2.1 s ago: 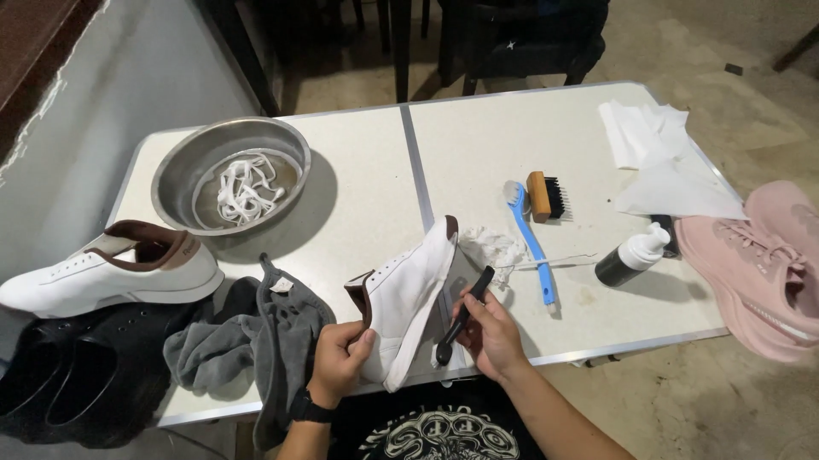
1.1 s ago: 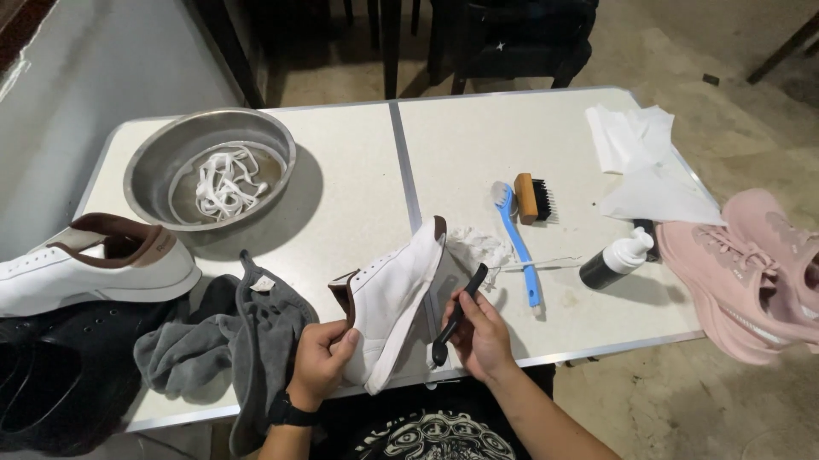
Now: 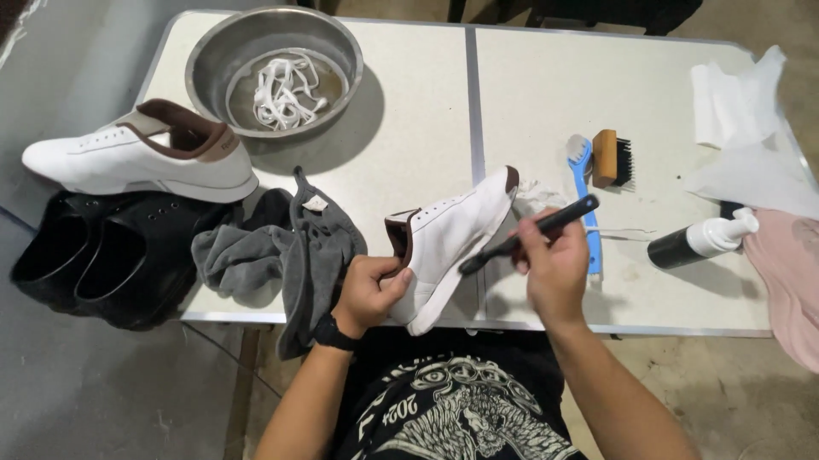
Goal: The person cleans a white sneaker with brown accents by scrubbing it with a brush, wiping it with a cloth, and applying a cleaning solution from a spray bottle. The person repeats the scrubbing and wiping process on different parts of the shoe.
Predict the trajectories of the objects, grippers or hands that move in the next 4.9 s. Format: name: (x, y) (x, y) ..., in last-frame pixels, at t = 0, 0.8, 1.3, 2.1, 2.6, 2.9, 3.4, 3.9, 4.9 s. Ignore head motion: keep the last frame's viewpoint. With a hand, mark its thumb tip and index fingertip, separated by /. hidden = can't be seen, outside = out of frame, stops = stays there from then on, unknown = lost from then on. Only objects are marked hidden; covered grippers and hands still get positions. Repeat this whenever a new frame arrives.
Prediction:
black long-handled brush: (529, 235) (462, 285) (525, 224) (469, 279) (553, 208) (576, 172) (513, 204) (559, 163) (546, 202)
right hand: (525, 221)/(534, 221) (454, 274)/(457, 274) (521, 210)/(525, 210) (455, 264)/(467, 259) (546, 193)/(551, 198) (571, 157)/(576, 162) (504, 191)/(511, 191) (552, 147)/(557, 149) (540, 185)/(546, 187)

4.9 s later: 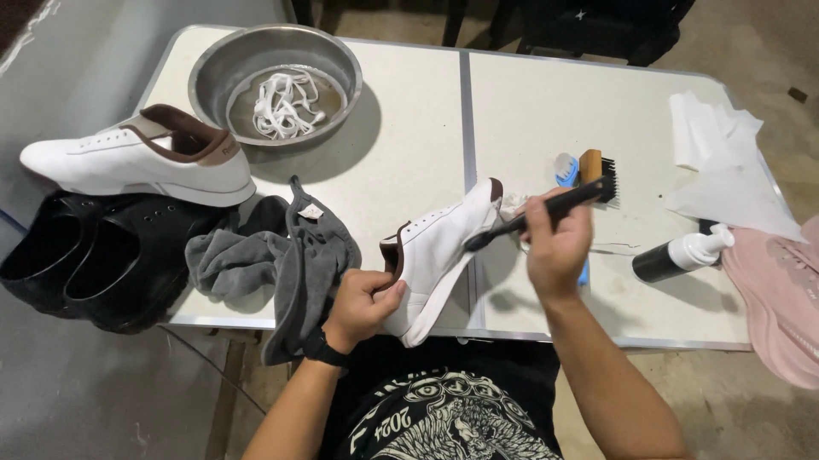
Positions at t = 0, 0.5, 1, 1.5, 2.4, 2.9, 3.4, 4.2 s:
black long-handled brush: (537, 215) (519, 225) (547, 206) (500, 246) (524, 269) (500, 282) (495, 292) (506, 258)
right hand: (532, 198)/(538, 201) (508, 215)/(512, 223) (542, 190)/(548, 196) (492, 235)/(496, 238) (546, 256)/(529, 254) (513, 268)/(509, 259) (505, 274)/(498, 270) (514, 239)/(510, 242)

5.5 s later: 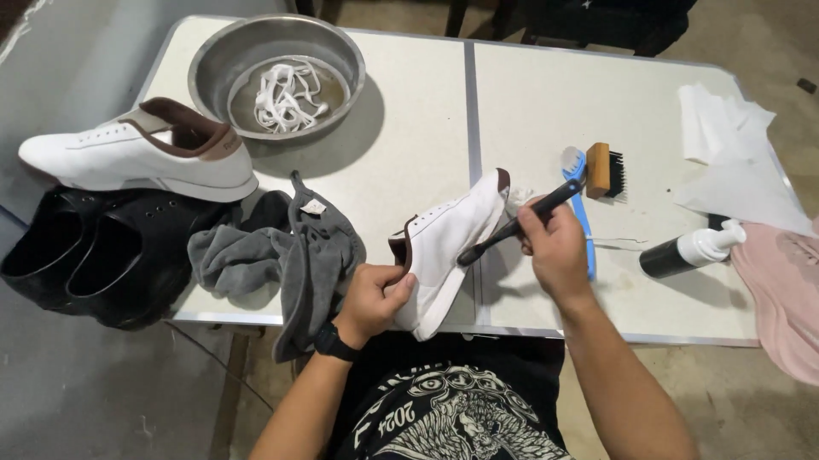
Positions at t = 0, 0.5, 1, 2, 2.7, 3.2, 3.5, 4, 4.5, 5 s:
black long-handled brush: (520, 221) (467, 290) (511, 232) (508, 248) (509, 282) (505, 284) (503, 283) (503, 282) (500, 280) (506, 275)
left hand: (413, 273)/(386, 299) (411, 273)/(386, 298) (412, 277)/(379, 296) (412, 277)/(380, 297) (409, 277)/(377, 295) (410, 278)/(377, 297) (411, 281)/(384, 301) (424, 267)/(415, 263) (426, 263)/(400, 278) (425, 264)/(400, 277)
right hand: (523, 210)/(523, 212) (460, 272)/(462, 271) (516, 221)/(511, 224) (515, 234)/(510, 238) (518, 261)/(515, 267) (513, 261)/(508, 268) (511, 262)/(507, 267) (511, 262)/(506, 266) (504, 268)/(505, 266) (511, 261)/(511, 262)

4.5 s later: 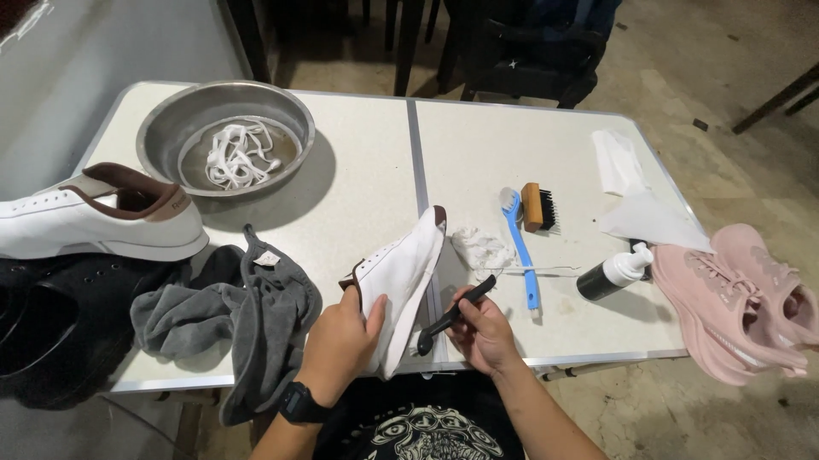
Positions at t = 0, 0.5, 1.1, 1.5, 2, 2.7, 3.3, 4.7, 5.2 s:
black long-handled brush: (456, 313) (460, 308) (456, 291) (471, 292) (487, 247) (506, 209) (501, 219) (477, 235) (506, 206)
right hand: (459, 301)/(459, 300) (464, 294)/(464, 295) (456, 279)/(457, 282) (466, 279)/(466, 280) (481, 238)/(482, 244) (499, 200)/(500, 207) (499, 212)/(499, 215) (472, 228)/(471, 229) (504, 197)/(507, 194)

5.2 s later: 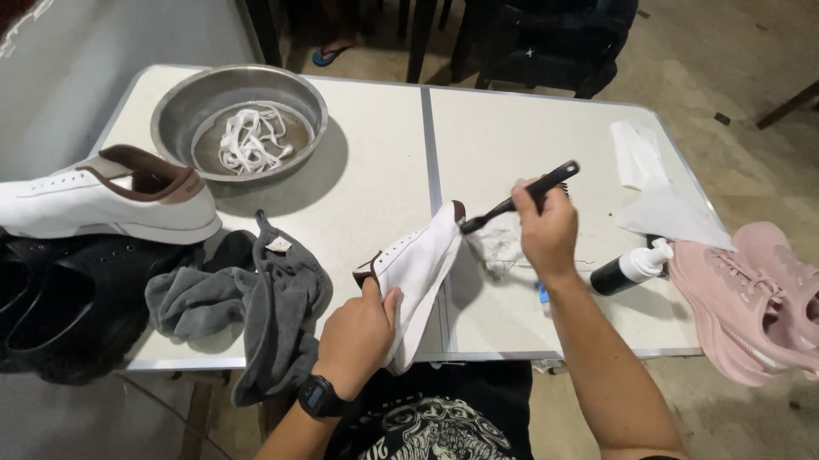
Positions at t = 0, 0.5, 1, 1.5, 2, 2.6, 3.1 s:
black long-handled brush: (520, 198) (472, 248) (522, 200) (476, 241) (514, 206) (524, 207) (503, 251)
right hand: (519, 189)/(521, 186) (468, 241)/(466, 241) (523, 191)/(522, 196) (471, 232)/(469, 234) (504, 195)/(505, 203) (520, 196)/(518, 201) (501, 258)/(490, 252)

